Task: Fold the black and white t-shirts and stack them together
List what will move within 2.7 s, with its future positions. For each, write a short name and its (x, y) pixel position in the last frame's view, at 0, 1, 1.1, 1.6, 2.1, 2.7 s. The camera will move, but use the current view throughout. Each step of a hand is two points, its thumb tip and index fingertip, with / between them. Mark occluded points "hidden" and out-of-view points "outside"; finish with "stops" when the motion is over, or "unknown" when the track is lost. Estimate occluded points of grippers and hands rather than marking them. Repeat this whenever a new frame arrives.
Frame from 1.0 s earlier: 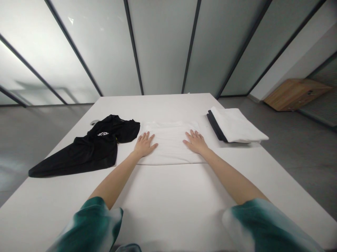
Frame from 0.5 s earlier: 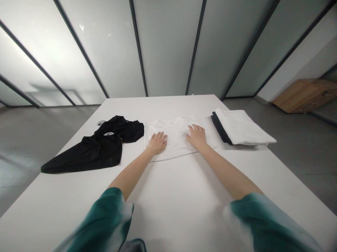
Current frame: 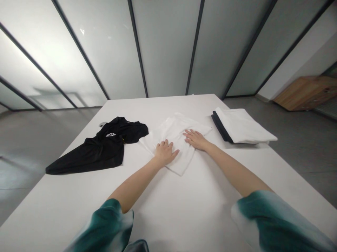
white t-shirt: (176, 140) (186, 142) (186, 142) (182, 141) (179, 110) (175, 137)
left hand: (179, 152)/(173, 144) (171, 134)/(169, 130) (171, 134)/(167, 127) (165, 130)/(167, 127) unknown
right hand: (186, 140)/(182, 135) (202, 136)/(202, 137) (202, 136)/(203, 136) (206, 133)/(205, 129) (203, 99)/(202, 99) (202, 137)/(199, 134)

